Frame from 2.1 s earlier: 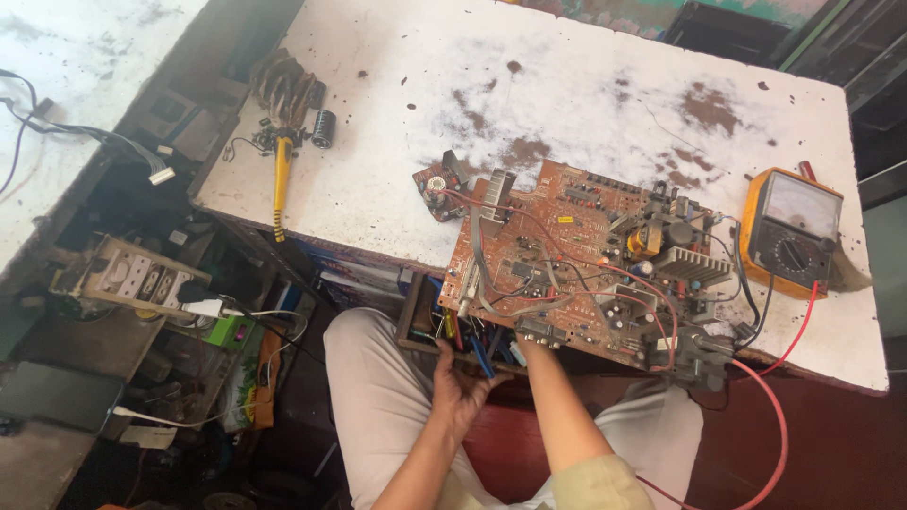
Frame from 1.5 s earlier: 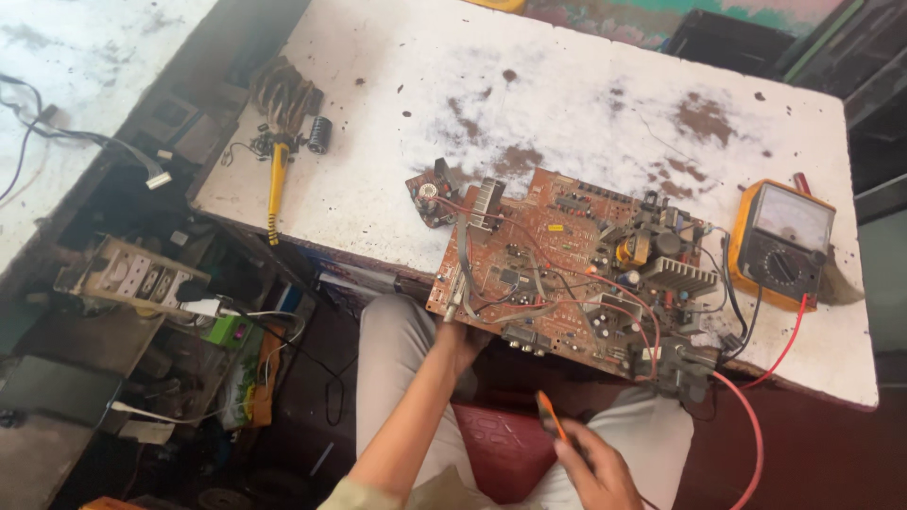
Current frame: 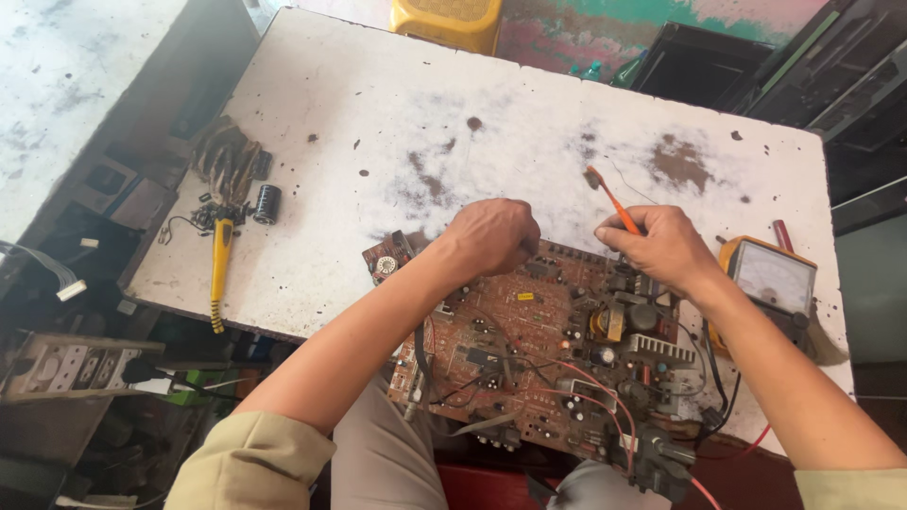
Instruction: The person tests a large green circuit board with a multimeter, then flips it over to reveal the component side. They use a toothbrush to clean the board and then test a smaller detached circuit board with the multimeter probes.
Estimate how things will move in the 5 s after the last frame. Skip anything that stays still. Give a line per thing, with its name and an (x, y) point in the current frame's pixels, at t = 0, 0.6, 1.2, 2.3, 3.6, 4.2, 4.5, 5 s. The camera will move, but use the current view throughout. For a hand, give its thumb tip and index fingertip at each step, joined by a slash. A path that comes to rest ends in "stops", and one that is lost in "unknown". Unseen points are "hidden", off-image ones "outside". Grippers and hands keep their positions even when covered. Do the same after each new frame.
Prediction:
orange toothbrush: (616, 205) (599, 215) (592, 216) (571, 210) (542, 247) (547, 239) (554, 225) (558, 254)
left hand: (520, 248)/(526, 255) (524, 249)/(531, 252) (525, 250)/(522, 254) (519, 211)/(530, 202) (460, 266)/(463, 247) stops
right hand: (601, 234)/(606, 240) (588, 240)/(592, 243) (586, 235)/(589, 236) (567, 238)/(562, 233) (553, 260)/(554, 268) (588, 224)/(568, 225) (576, 225)/(563, 228) (572, 262)/(570, 269)

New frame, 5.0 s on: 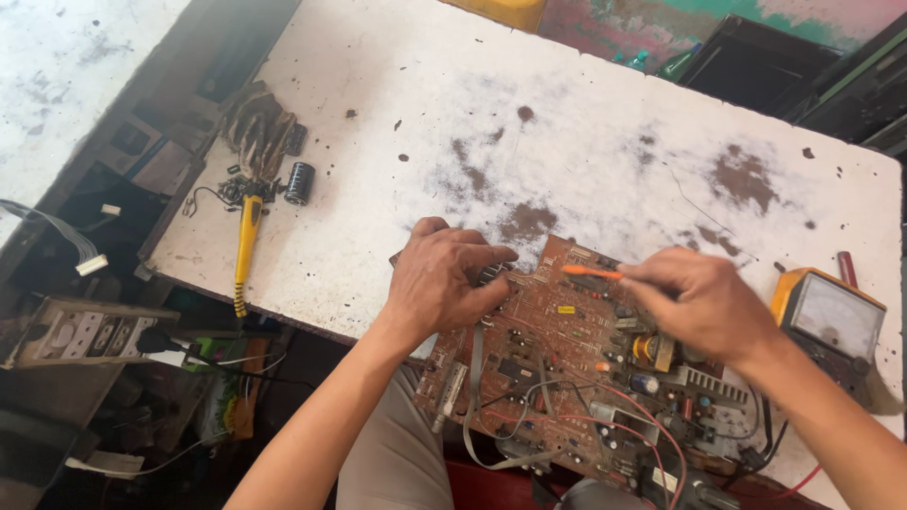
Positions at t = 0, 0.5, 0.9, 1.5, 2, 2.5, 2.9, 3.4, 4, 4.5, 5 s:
orange toothbrush: (609, 275) (627, 293) (633, 295) (619, 290) (627, 279) (570, 271) (576, 277) (583, 270) (590, 280) (603, 276) (604, 284)
right hand: (625, 286)/(620, 292) (640, 312)/(637, 306) (654, 309)/(640, 305) (634, 305)/(629, 297) (657, 290)/(643, 288) (588, 285)/(555, 282) (584, 294)/(566, 292) (582, 290)/(583, 292) (596, 296)/(579, 292) (593, 295)/(584, 295) (606, 300)/(592, 298)

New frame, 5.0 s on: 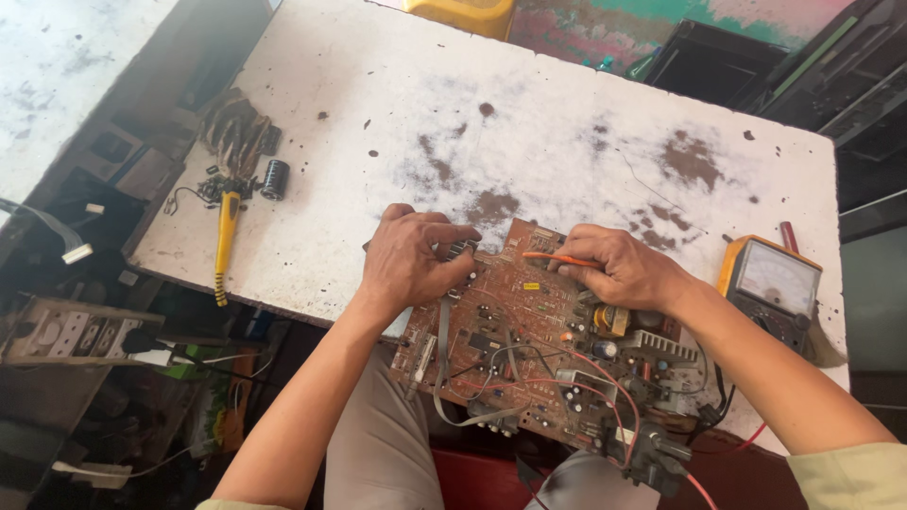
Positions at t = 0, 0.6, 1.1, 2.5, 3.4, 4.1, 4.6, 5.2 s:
orange toothbrush: (564, 259) (586, 246) (620, 246) (605, 238) (590, 196) (550, 263) (524, 259) (501, 266)
left hand: (464, 258)/(473, 238) (464, 254)/(471, 237) (465, 258)/(471, 237) (462, 255)/(470, 237) (459, 258)/(468, 238) (461, 257)/(470, 238) (462, 258)/(469, 239) (458, 264)/(444, 246)
right hand: (566, 274)/(554, 273) (582, 262)/(574, 259) (632, 260)/(622, 251) (617, 247)/(610, 241) (602, 193)/(594, 191) (569, 280)/(560, 267) (544, 275)/(539, 287) (510, 278)/(508, 284)

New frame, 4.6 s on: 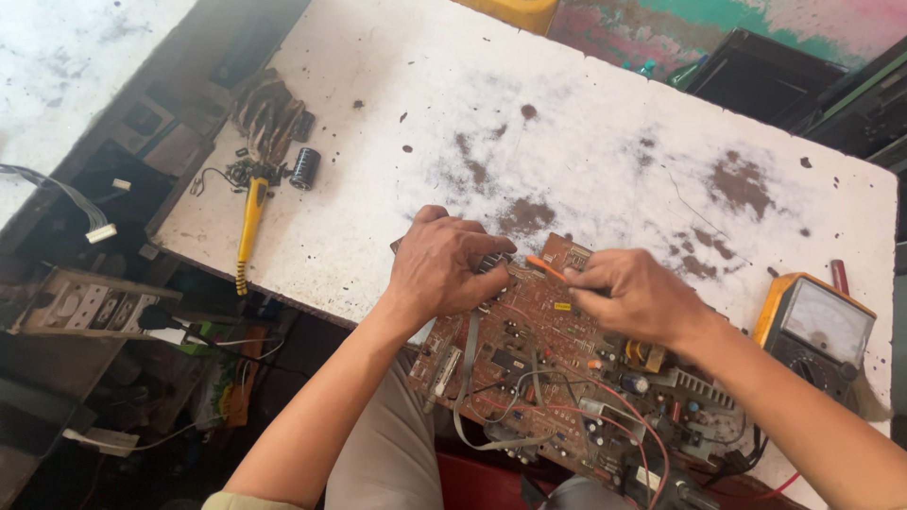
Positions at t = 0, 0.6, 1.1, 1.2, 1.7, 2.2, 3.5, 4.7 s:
orange toothbrush: (558, 275) (535, 281) (560, 296) (557, 279) (542, 280) (626, 288) (538, 330) (535, 331)
left hand: (498, 271)/(506, 251) (494, 278)/(478, 255) (494, 273)/(483, 252) (494, 273)/(483, 254) (488, 268)/(482, 255) (478, 255)/(457, 261) (502, 403)/(489, 378) (507, 403)/(492, 379)
right hand: (579, 294)/(572, 306) (543, 294)/(540, 299) (574, 319)/(588, 332) (564, 301)/(563, 311) (562, 295)/(547, 286) (658, 297)/(641, 283) (561, 345)/(548, 333) (562, 348)/(550, 333)

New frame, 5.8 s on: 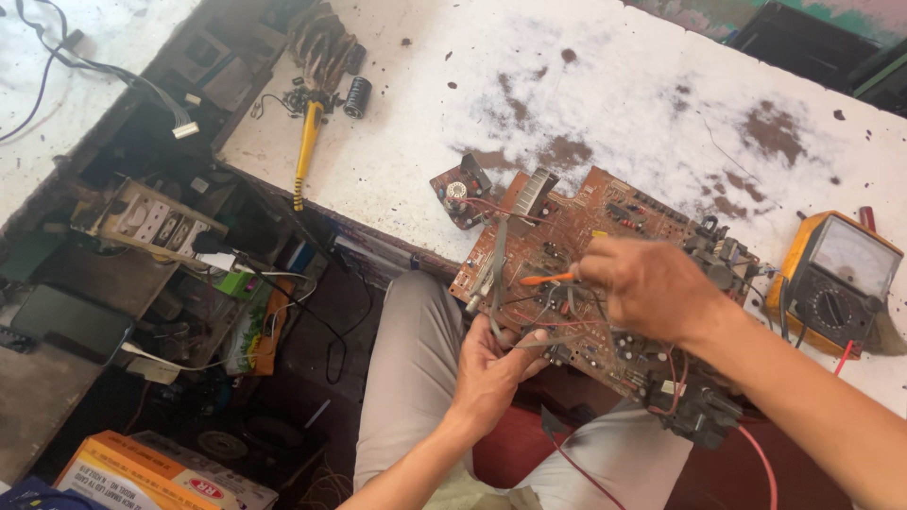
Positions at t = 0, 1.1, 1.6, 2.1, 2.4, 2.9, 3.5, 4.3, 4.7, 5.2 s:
orange toothbrush: (565, 276) (612, 296) (797, 247) (828, 366) (699, 331) (762, 327) (787, 375) (736, 358) (811, 371) (836, 442)
large brown circuit board: (601, 295) (601, 293) (609, 286) (601, 283) stops
left hand: (537, 334)/(524, 312) (538, 334)/(524, 312) (549, 341)/(542, 316) (557, 343)/(589, 356) (558, 344)/(587, 363) (558, 345)/(587, 358) (560, 344)/(589, 355) (567, 343)/(595, 360) (608, 422)/(605, 381) (628, 398)/(654, 344)
right hand: (617, 278)/(585, 275) (647, 308)/(628, 305) (819, 272)/(809, 255) (836, 390)/(842, 369) (737, 363)/(717, 334) (797, 353)/(789, 332) (801, 402)/(806, 373) (777, 383)/(750, 360) (806, 382)/(788, 366) (831, 471)/(836, 453)

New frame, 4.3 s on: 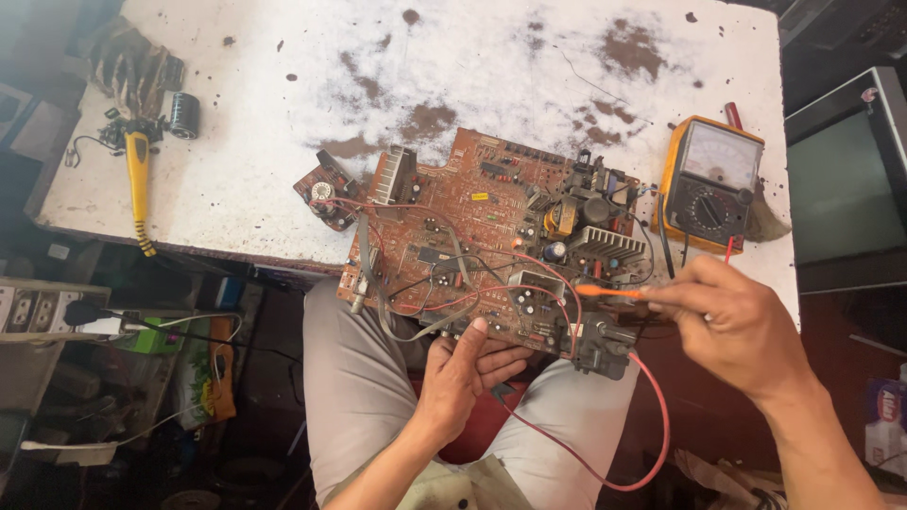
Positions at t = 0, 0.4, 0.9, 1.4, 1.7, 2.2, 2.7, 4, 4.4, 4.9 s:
orange toothbrush: (629, 293) (693, 288) (731, 344) (652, 353) (623, 324) (607, 300) (655, 289) (621, 300) (629, 259) (681, 249)
left hand: (476, 321)/(511, 329) (530, 387)/(520, 348) (545, 358)/(556, 300) (536, 368)/(553, 299) (528, 347)/(545, 289) (534, 339)/(544, 280) (539, 342)/(545, 286) (544, 346)/(550, 313) (544, 349)/(548, 319) (539, 351)/(548, 322)
right hand: (668, 307)/(640, 292) (690, 299)/(675, 287) (731, 371)/(733, 353) (664, 373)/(667, 353) (640, 348)/(641, 325) (635, 339)/(634, 314) (652, 318)/(660, 303) (619, 312)/(624, 306) (626, 272)/(623, 265) (688, 276)/(694, 259)

